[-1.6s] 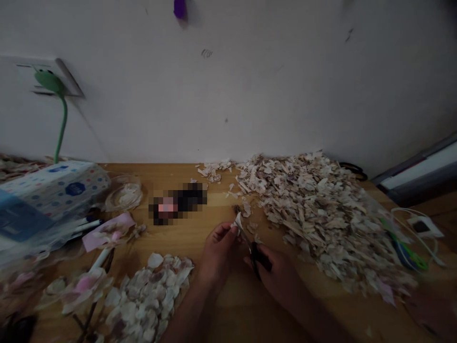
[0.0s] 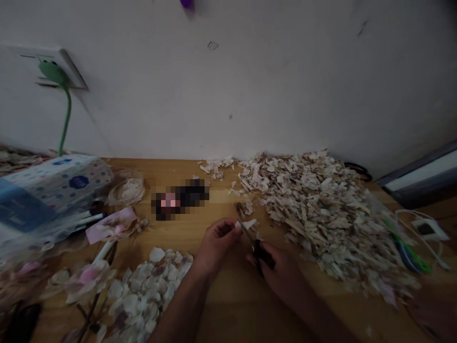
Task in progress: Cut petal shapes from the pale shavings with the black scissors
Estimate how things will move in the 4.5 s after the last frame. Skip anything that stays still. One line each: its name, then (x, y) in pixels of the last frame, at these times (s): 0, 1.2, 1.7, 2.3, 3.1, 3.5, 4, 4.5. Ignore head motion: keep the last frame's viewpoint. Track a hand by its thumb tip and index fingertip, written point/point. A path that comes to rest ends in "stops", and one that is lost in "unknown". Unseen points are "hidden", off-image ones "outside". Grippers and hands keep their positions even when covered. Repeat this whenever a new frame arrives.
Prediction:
left hand: (242, 228)/(241, 228) (243, 229)/(243, 230) (242, 227)/(239, 230) (244, 229)/(243, 230) (243, 229)/(242, 233) (245, 233)/(239, 236) (244, 232)/(242, 234) (243, 234)/(242, 239)
right hand: (249, 255)/(254, 260) (252, 256)/(255, 259) (251, 257)/(255, 262) (252, 256)/(254, 259) (251, 257)/(255, 261) (253, 260)/(257, 264) (253, 260)/(256, 263) (260, 262)/(261, 267)

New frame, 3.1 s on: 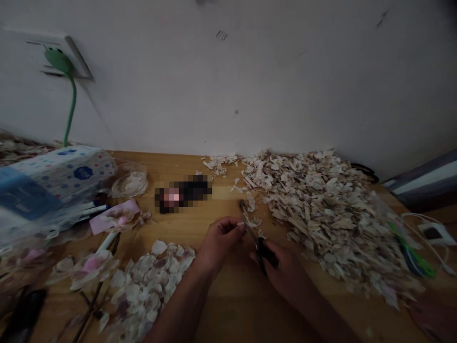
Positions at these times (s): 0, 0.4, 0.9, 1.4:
right hand: (253, 253)/(256, 257) (255, 256)/(259, 260) (254, 256)/(258, 259) (261, 258)/(262, 263)

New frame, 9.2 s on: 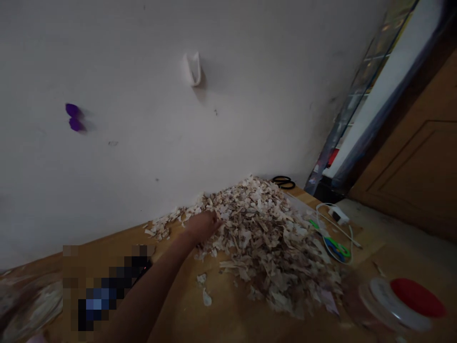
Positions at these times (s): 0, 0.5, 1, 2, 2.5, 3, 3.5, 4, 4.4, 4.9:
black scissors: hidden hidden hidden (197, 299) (194, 309) (189, 320) (187, 323) (195, 314) (195, 315) (200, 302)
long pale shaving: hidden (228, 219) (170, 283) (182, 303) (156, 300) (150, 300) (149, 307) (159, 299) stops
left hand: (220, 219)/(218, 221) (226, 226)/(228, 222) (173, 304)/(174, 302) (179, 304)/(174, 286) (158, 298)/(160, 296) (151, 302)/(152, 295) (151, 303)/(151, 301) (159, 302)/(162, 296) (158, 303)/(160, 290) (159, 301)/(160, 289)

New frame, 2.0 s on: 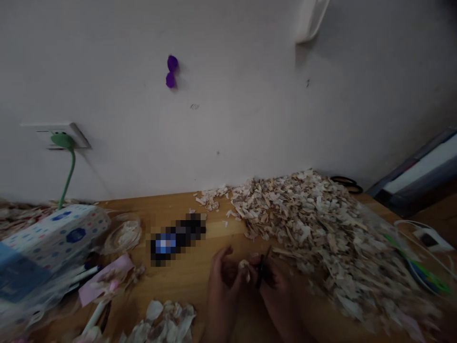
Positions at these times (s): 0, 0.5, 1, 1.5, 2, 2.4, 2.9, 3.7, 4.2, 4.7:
black scissors: (261, 269) (251, 276) (243, 283) (242, 285) (248, 279) (248, 281) (260, 272) (247, 287) (244, 282) (248, 280)
long pale shaving: (244, 268) (218, 257) (214, 256) (213, 260) (220, 257) (220, 257) (219, 258) (210, 256) (210, 257) (221, 258)
left hand: (242, 268)/(232, 251) (222, 256)/(219, 254) (217, 257)/(214, 251) (216, 258)/(213, 256) (223, 260)/(221, 256) (220, 260)/(218, 249) (223, 259)/(218, 249) (211, 255)/(212, 255) (212, 257)/(211, 259) (221, 259)/(219, 262)
right hand: (249, 267)/(250, 265) (253, 282)/(244, 269) (248, 294)/(245, 280) (248, 294)/(244, 279) (250, 286)/(248, 273) (251, 289)/(249, 275) (259, 276)/(255, 277) (249, 296)/(248, 275) (251, 292)/(247, 274) (253, 289)/(248, 273)

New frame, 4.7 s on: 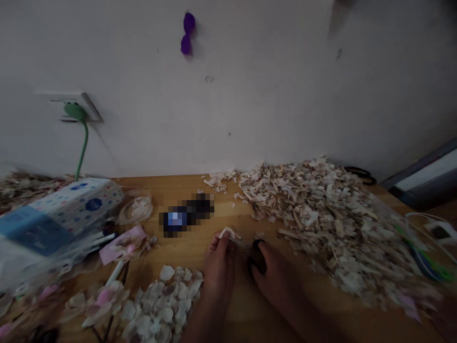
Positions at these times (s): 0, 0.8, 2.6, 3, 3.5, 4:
long pale shaving: (228, 232) (244, 239) (227, 232) (227, 233) (231, 234) (232, 233)
left hand: (229, 233)/(226, 236) (240, 237)/(243, 236) (232, 232)/(229, 232) (232, 233)/(228, 232) (234, 234)/(232, 232) (235, 234)/(233, 233)

